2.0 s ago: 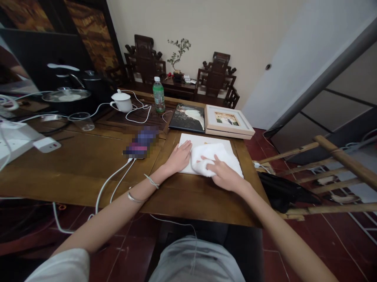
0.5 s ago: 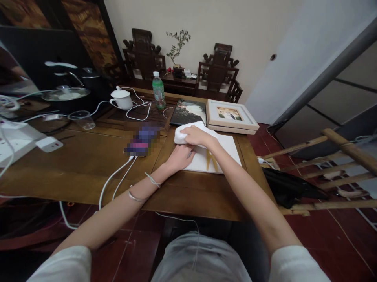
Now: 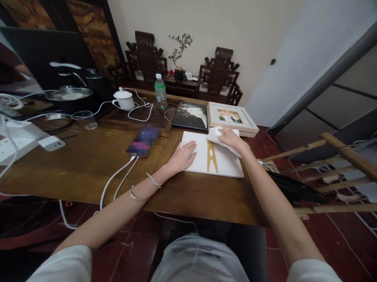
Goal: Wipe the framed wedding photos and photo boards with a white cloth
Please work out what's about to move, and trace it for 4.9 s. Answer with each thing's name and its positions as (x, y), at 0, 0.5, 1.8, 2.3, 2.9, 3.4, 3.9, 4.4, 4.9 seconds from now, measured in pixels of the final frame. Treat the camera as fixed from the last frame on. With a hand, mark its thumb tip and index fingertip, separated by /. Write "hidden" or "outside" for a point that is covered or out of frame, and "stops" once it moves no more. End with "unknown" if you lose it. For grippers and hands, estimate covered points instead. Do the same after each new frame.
white cloth: (223, 138) (241, 171) (232, 148) (232, 148) (231, 151) (230, 144) (236, 167) (222, 143) (220, 171)
left hand: (195, 153)/(199, 146) (195, 150)/(194, 140) (191, 149)/(192, 141) unknown
right hand: (222, 137)/(217, 138) (252, 193)/(238, 191) (239, 160)/(234, 161) (238, 162)/(233, 162) (240, 162)/(237, 163) (235, 152)/(234, 151) (249, 180)/(242, 182) (217, 151)/(211, 150) (226, 192)/(213, 192)

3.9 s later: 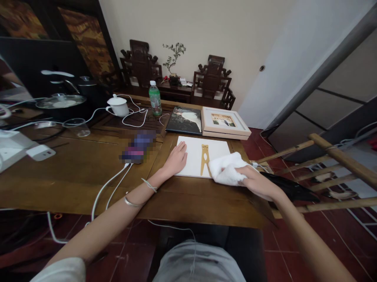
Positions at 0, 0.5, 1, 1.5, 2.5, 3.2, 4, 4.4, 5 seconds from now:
white cloth: (230, 169) (216, 146) (215, 174) (210, 146) (208, 148) (211, 146) (212, 138) (232, 149) (226, 153)
right hand: (243, 182)/(236, 184) (211, 154)/(206, 154) (220, 195)/(208, 196) (206, 154)/(198, 153) (199, 158)/(192, 155) (209, 153)/(203, 155) (207, 139)/(203, 140) (232, 155)/(226, 157) (233, 164)/(227, 165)

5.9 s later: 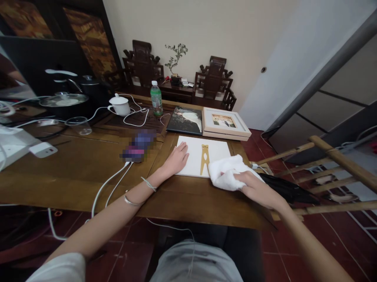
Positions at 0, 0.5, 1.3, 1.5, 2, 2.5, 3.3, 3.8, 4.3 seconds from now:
white cloth: (229, 173) (223, 143) (230, 172) (226, 153) (223, 144) (231, 175) (213, 153) (213, 162) (211, 150)
right hand: (244, 190)/(236, 192) (227, 144)/(224, 143) (243, 185)/(238, 187) (232, 159)/(230, 159) (228, 149)/(227, 148) (246, 190)/(239, 192) (212, 167)/(207, 167) (216, 176)/(211, 177) (207, 161)/(198, 160)

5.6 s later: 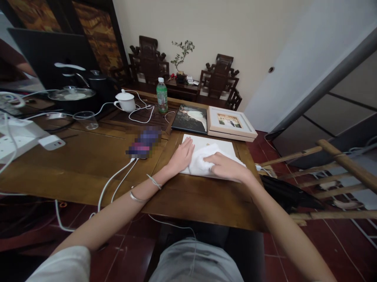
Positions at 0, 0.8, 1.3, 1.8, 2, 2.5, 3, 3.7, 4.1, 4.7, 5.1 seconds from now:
white cloth: (209, 160) (198, 134) (232, 143) (236, 168) (230, 151) (229, 146) (234, 170) (229, 145) (236, 177) (221, 147) (222, 178)
left hand: (193, 146)/(195, 140) (192, 153)/(196, 147) stops
right hand: (213, 169)/(209, 173) (189, 134)/(187, 133) (231, 141)/(225, 143) (248, 184)/(242, 187) (237, 159)/(232, 160) (232, 151)/(228, 151) (246, 184)/(241, 186) (233, 149)/(231, 148) (251, 195)/(245, 198) (218, 154)/(213, 154) (227, 199)/(215, 199)

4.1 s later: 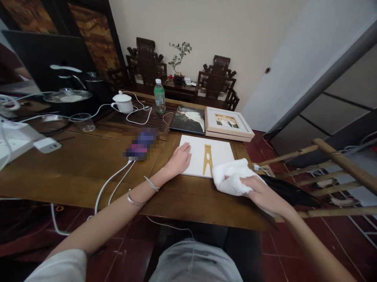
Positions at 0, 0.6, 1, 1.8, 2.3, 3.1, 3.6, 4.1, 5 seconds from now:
white cloth: (234, 177) (219, 147) (220, 177) (216, 163) (214, 154) (205, 165) (206, 139) (210, 137) (233, 164)
left hand: (190, 154)/(192, 148) (189, 154)/(192, 148) (190, 154)/(192, 147) (189, 153)/(191, 146) (189, 153)/(191, 146) (189, 145)/(192, 141) (190, 155)/(193, 148) stops
right hand: (249, 194)/(242, 197) (216, 154)/(211, 155) (225, 199)/(213, 199) (217, 183)/(204, 181) (215, 165)/(208, 167) (213, 178)/(208, 181) (201, 141)/(196, 141) (203, 137)/(198, 138) (242, 177)/(237, 178)

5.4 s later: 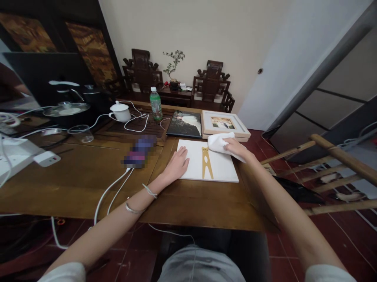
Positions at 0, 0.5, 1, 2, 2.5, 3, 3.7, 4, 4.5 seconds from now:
white cloth: (223, 144) (233, 171) (224, 147) (224, 149) (216, 177) (211, 149) (212, 170) (211, 149) (200, 168)
left hand: (188, 159)/(190, 151) (188, 159)/(190, 151) (188, 159)/(189, 152) (188, 159)/(189, 151) (186, 158)/(190, 151) (185, 158)/(189, 151) (186, 159)/(190, 151) (186, 156)/(190, 150) (181, 146)/(184, 143)
right hand: (227, 148)/(223, 148) (243, 187)/(236, 190) (227, 154)/(225, 154) (220, 153)/(216, 153) (219, 199)/(207, 199) (209, 157)/(203, 159) (218, 187)/(208, 189) (206, 157)/(199, 157) (206, 180)/(201, 186)

